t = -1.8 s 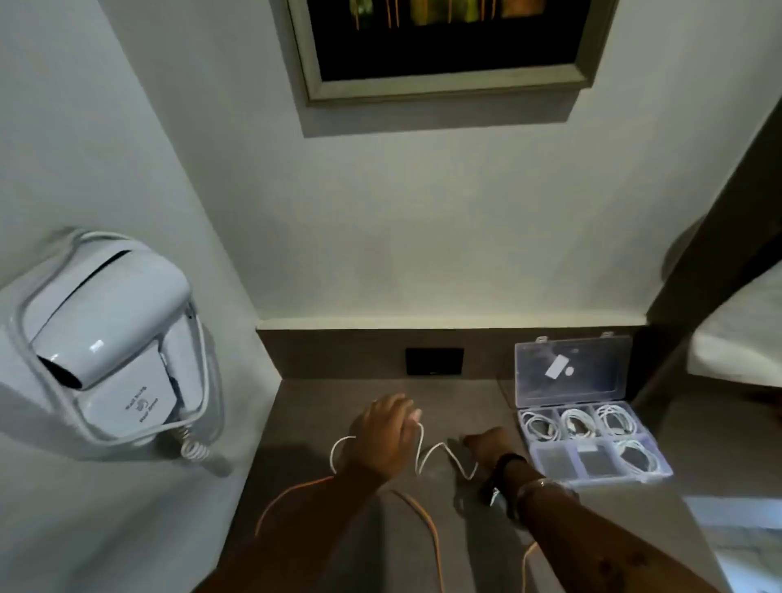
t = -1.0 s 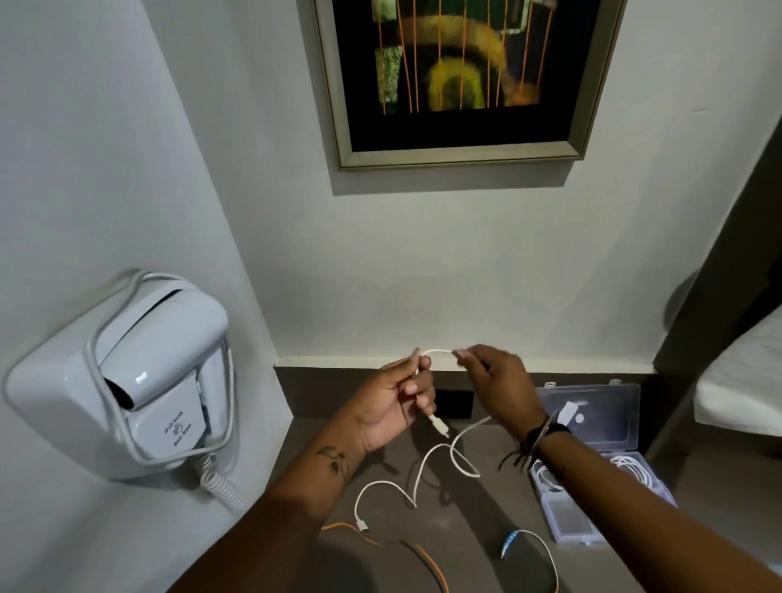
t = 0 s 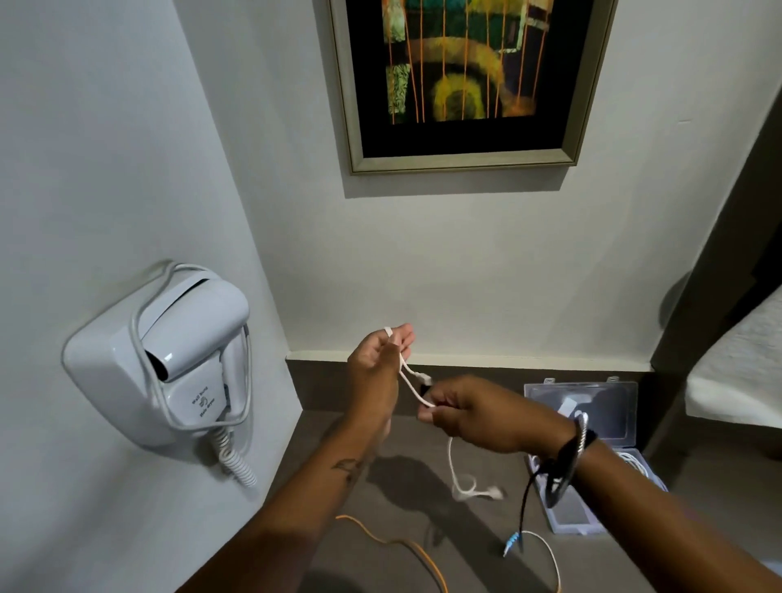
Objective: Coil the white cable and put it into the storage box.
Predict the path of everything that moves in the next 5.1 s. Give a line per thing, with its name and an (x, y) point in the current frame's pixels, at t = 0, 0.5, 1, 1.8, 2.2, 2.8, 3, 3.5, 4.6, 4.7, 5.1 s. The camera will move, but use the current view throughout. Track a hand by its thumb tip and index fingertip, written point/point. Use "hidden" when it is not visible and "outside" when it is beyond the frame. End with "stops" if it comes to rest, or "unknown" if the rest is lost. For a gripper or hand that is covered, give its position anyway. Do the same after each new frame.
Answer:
white cable: (418, 394) (438, 367) (425, 376) (415, 353) (442, 402) (435, 376) (437, 379) (442, 380) (474, 424) (491, 434) (568, 468)
left hand: (398, 336)/(410, 336) (423, 328)/(427, 364) (429, 344)/(438, 385) (410, 322)/(420, 336) (444, 368)/(444, 409) (424, 350)/(438, 357) (427, 353)/(440, 359) (416, 355)/(434, 397) (465, 406)/(468, 431) (489, 413)/(486, 440) (551, 474)/(544, 483)
right hand: (421, 413)/(445, 423) (442, 346)/(442, 357) (449, 323)/(454, 329) (434, 393)/(441, 415) (447, 376)/(452, 376) (437, 350)/(424, 348) (442, 380)/(423, 363) (444, 385)/(435, 392) (471, 435)/(464, 425) (503, 440)/(496, 436) (573, 476)/(572, 476)

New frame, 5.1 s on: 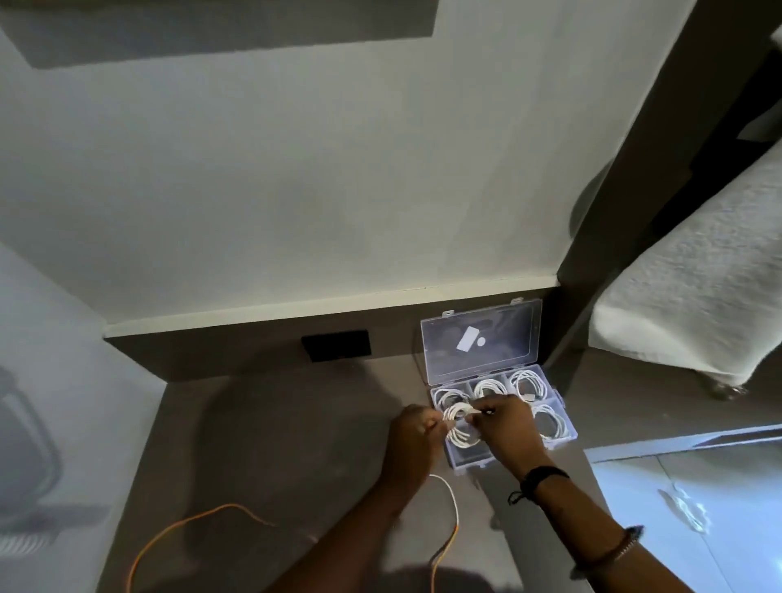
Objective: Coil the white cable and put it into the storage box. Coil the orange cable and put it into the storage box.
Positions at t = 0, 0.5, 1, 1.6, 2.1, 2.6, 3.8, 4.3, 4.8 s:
white cable: (462, 424) (464, 442) (460, 445) (449, 457) stops
orange cable: (269, 523) (269, 523) (269, 523) outside outside (94, 563) (36, 548) (81, 507) (118, 534)
left hand: (447, 424)/(439, 437) (449, 440)/(450, 444) (436, 444)/(435, 451) (372, 498)/(367, 507) (343, 473)/(354, 489) (201, 375)/(212, 394) (160, 374)/(191, 388) (178, 376)/(222, 379) (198, 407)/(222, 446)
right hand: (470, 422)/(469, 423) (474, 464)/(477, 463) (473, 445)/(471, 429) (437, 521)/(443, 520) (365, 472)/(361, 479) (235, 490)/(250, 497) (179, 508)/(208, 503) (207, 500)/(235, 498) (277, 397)/(271, 410)

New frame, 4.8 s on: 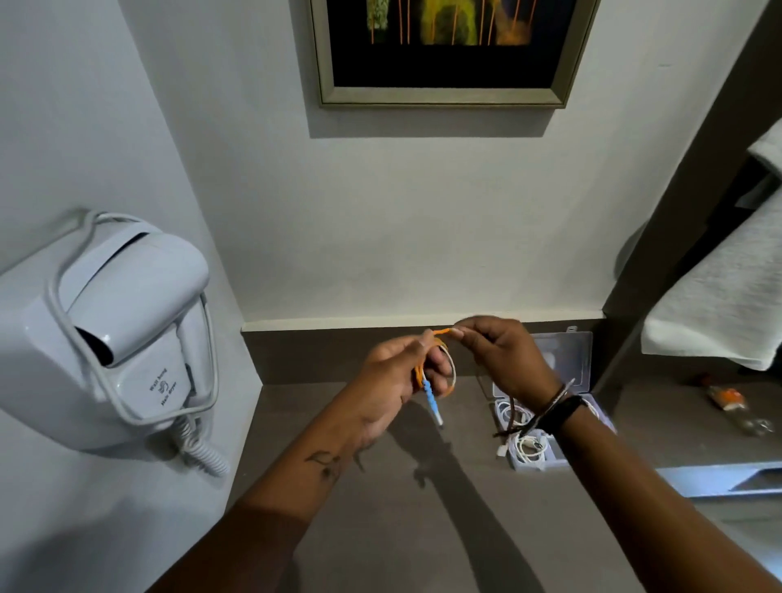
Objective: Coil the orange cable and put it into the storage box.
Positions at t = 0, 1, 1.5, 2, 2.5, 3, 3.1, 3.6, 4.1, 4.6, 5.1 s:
orange cable: (433, 364) (423, 356) (428, 367) (437, 369) (440, 395) (500, 400) (529, 401) (577, 413) (570, 422) (572, 437) (572, 441)
left hand: (426, 329)/(440, 355) (412, 322)/(418, 341) (414, 331)/(427, 359) (433, 340)/(432, 380) (416, 348)/(419, 387) (479, 365)/(477, 402) (501, 371)/(502, 403) (556, 428)/(559, 433) (557, 429)/(555, 423) (553, 445)/(553, 442) (561, 436)/(552, 443)
right hand: (453, 341)/(448, 351) (428, 339)/(417, 338) (430, 383)/(419, 371) (436, 376)/(429, 375) (435, 385)/(423, 386) (506, 394)/(508, 411) (536, 396)/(529, 409) (580, 416)/(575, 425) (575, 439)/(579, 449) (585, 467)/(582, 459) (572, 458)/(571, 453)

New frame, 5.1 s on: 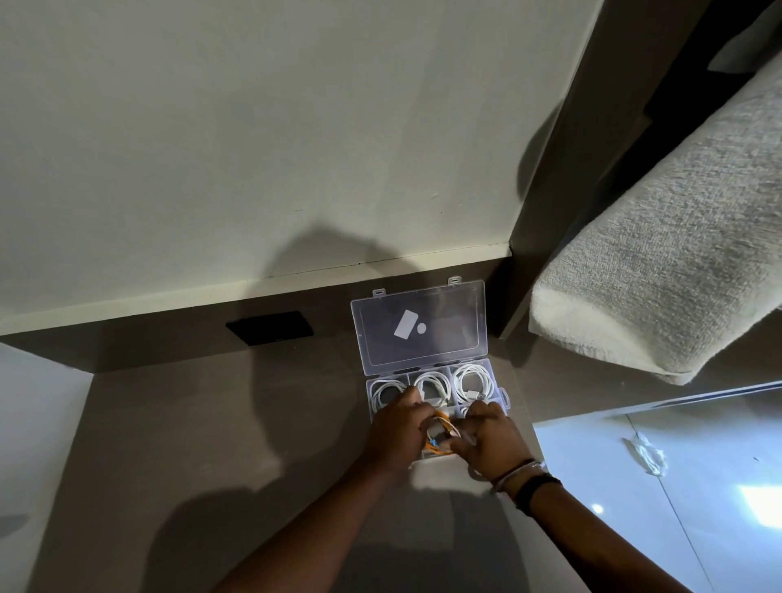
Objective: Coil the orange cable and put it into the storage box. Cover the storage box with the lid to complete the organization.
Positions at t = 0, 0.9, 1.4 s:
clear plastic storage box lid: (420, 326) (420, 326) (437, 370)
left hand: (437, 417)/(428, 422) (360, 360)/(351, 355) (367, 354)/(381, 363)
right hand: (444, 445)/(451, 431) (484, 380)/(490, 370) (502, 347)/(485, 351)

